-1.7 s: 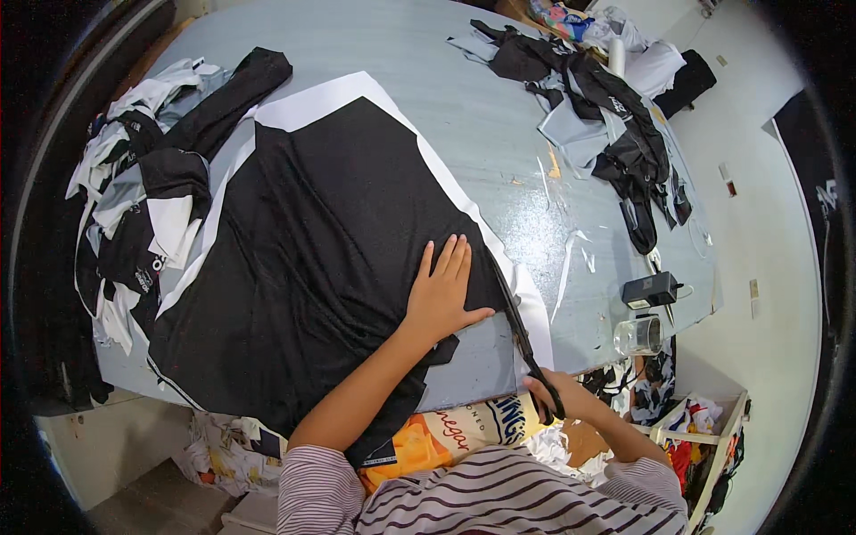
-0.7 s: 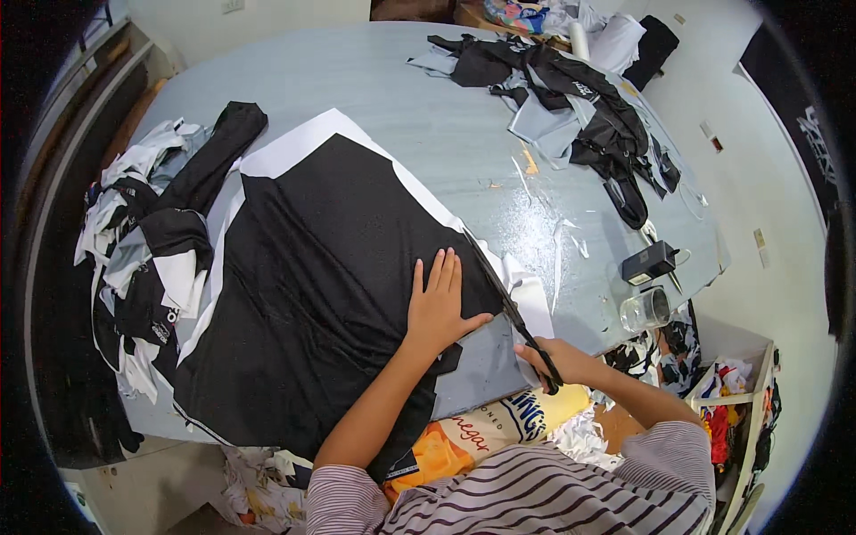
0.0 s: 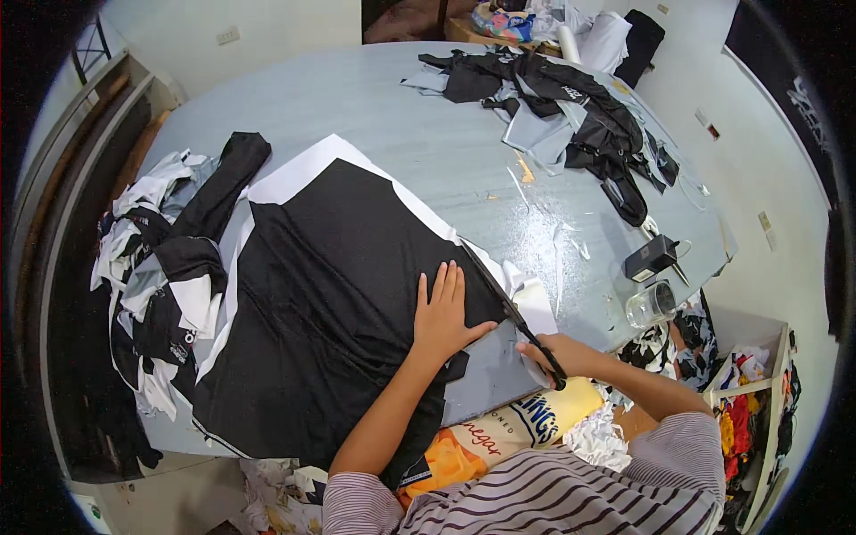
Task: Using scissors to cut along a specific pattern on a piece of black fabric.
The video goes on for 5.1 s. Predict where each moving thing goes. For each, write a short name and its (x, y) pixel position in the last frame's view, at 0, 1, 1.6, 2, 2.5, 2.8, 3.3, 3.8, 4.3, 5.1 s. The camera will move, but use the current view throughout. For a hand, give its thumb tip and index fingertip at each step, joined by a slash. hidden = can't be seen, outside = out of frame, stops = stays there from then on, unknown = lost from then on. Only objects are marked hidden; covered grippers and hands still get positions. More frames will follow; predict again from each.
large black scissors: (515, 316) (528, 328) (534, 328) (536, 336) (530, 346) (520, 343) (511, 337) (513, 340) (510, 337) (503, 323)
left hand: (493, 325)/(457, 269) (467, 317)/(434, 260) unknown
right hand: (517, 346)/(542, 367) (554, 364)/(571, 363) (561, 359)/(581, 359) (558, 367)/(577, 373) (548, 385)/(566, 392) (529, 375)/(550, 384) (520, 371)/(541, 386) (521, 377)/(539, 386) (517, 374)/(538, 387) (506, 354)/(529, 372)

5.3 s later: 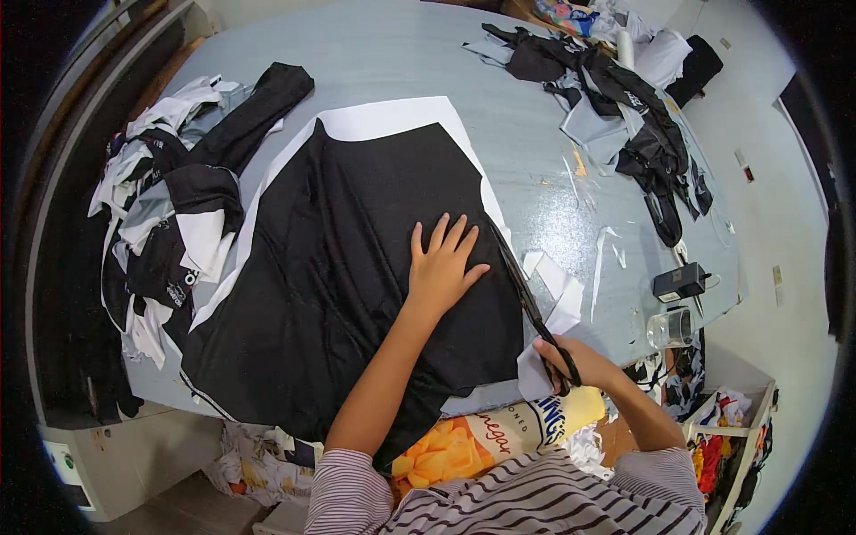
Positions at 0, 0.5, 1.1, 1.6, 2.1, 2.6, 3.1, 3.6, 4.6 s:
large black scissors: (534, 312) (532, 307) (528, 303) (523, 292) (519, 285) (513, 274) (512, 269) (512, 274) (508, 255)
right hand: (535, 341)/(550, 365) (532, 338)/(543, 361) (527, 332)/(538, 361) (520, 316)/(535, 345) (512, 301)/(533, 340) (509, 298)/(531, 336) (503, 289)/(525, 331) (504, 292)/(523, 334) (499, 275)/(519, 311)

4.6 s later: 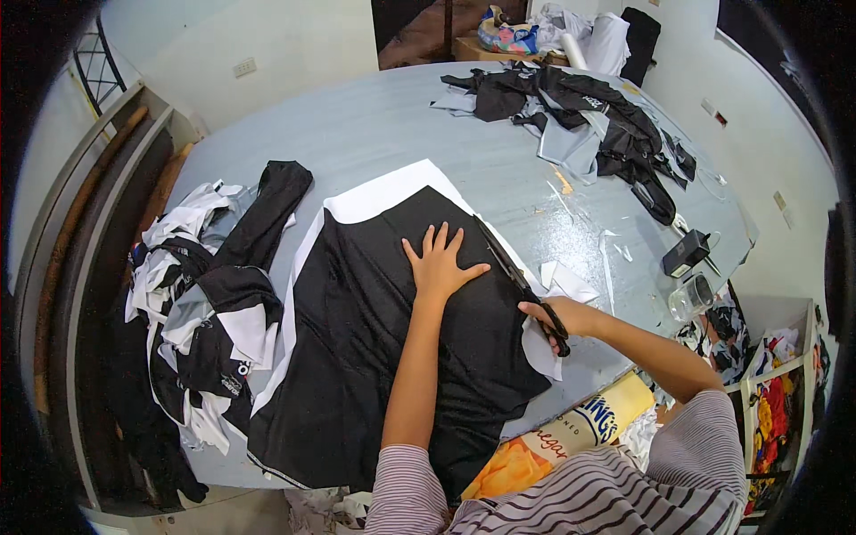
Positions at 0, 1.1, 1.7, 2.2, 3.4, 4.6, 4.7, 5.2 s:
large black scissors: (523, 285) (542, 290) (535, 297) (541, 305) (568, 305) (554, 296) (554, 299) (546, 288)
black fabric panel with white border: (388, 329) (387, 329) (380, 335) (390, 336) (401, 339) stops
left hand: (488, 270)/(459, 231) (485, 277)/(462, 235) (473, 264)/(457, 235) (483, 269)/(470, 241) (505, 273)/(483, 244) (501, 272)/(466, 241) unknown
right hand: (520, 304)/(546, 331) (550, 313)/(571, 330) (554, 311)/(548, 336) (562, 321)/(547, 340) (580, 336)/(597, 349) (565, 324)/(586, 341) (565, 328)/(586, 344) (553, 312)/(578, 334)

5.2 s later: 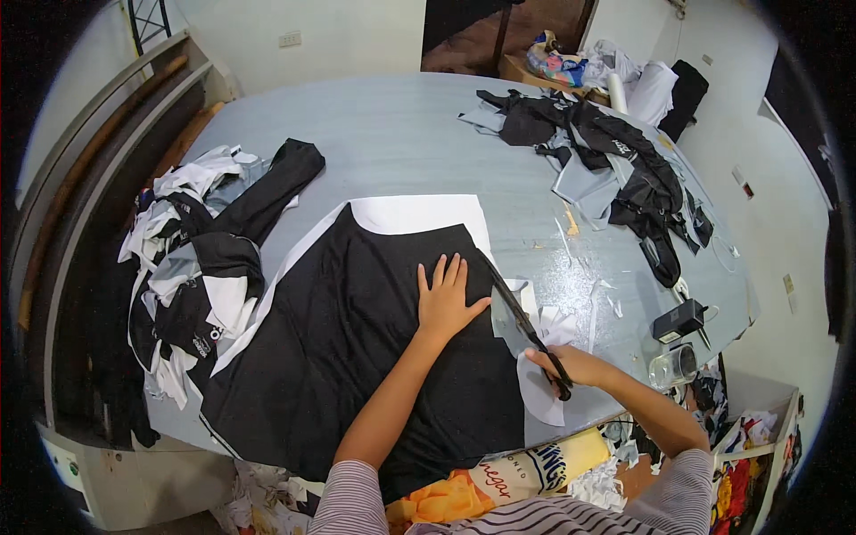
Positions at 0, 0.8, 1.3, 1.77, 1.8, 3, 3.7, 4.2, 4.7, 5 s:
large black scissors: (526, 325) (520, 316) (514, 303) (506, 290) (506, 291) (568, 345) (578, 370) (566, 372) (608, 352) (612, 380)
black fabric panel with white border: (373, 344) (370, 345) (370, 345) (370, 345) (370, 346) (369, 364) (456, 262) (400, 284) (404, 283) (399, 306)
right hand: (527, 351)/(548, 378) (519, 336)/(546, 366) (511, 322)/(535, 355) (505, 310)/(530, 339) (505, 310)/(530, 339) (575, 367)/(583, 388) (579, 394)/(578, 415) (567, 408)/(576, 427) (610, 391)/(612, 399) (614, 431)/(618, 423)

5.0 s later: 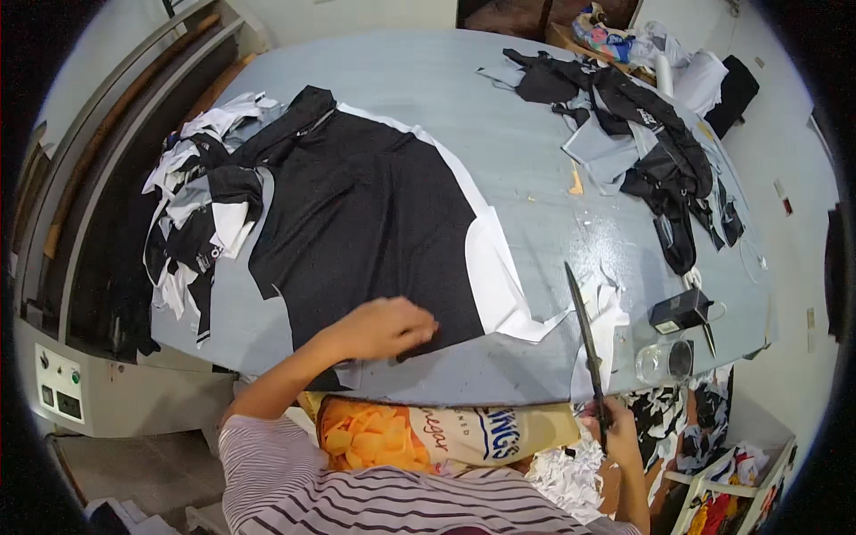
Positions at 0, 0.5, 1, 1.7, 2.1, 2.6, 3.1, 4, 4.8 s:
large black scissors: (593, 360) (549, 388) (543, 413) (537, 383) (543, 385) (536, 374) (535, 367) (522, 350) (510, 321)
left hand: (432, 337)/(442, 319) (525, 206)/(537, 204) (488, 328)/(485, 264) (493, 334)/(487, 271) (495, 334)/(487, 268) (497, 335)/(478, 261) stops
right hand: (583, 417)/(590, 410) (541, 446)/(546, 441) (544, 470)/(551, 467) (536, 428)/(550, 438) (540, 426)/(553, 438) (531, 416)/(543, 425) (526, 410)/(547, 426) (513, 383)/(532, 406) (499, 352)/(522, 380)

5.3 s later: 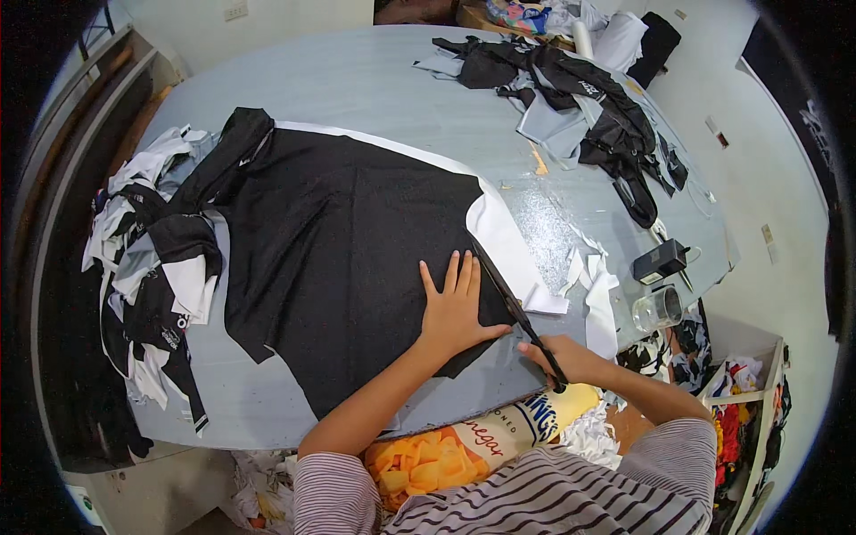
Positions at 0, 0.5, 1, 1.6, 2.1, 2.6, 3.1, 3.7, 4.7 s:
large black scissors: (516, 312) (520, 314) (523, 315) (554, 334) (535, 322) (527, 326) (524, 326) (520, 315) (519, 310)
black fabric panel with white border: (356, 255) (359, 255) (362, 256) (375, 289) (371, 286) stops
right hand: (519, 346)/(541, 369) (521, 347)/(540, 368) (525, 349)/(547, 368) (574, 369)/(586, 373) (541, 353)/(559, 364) (533, 363)/(557, 374) (532, 363)/(552, 381) (524, 354)/(545, 368) (518, 343)/(542, 361)

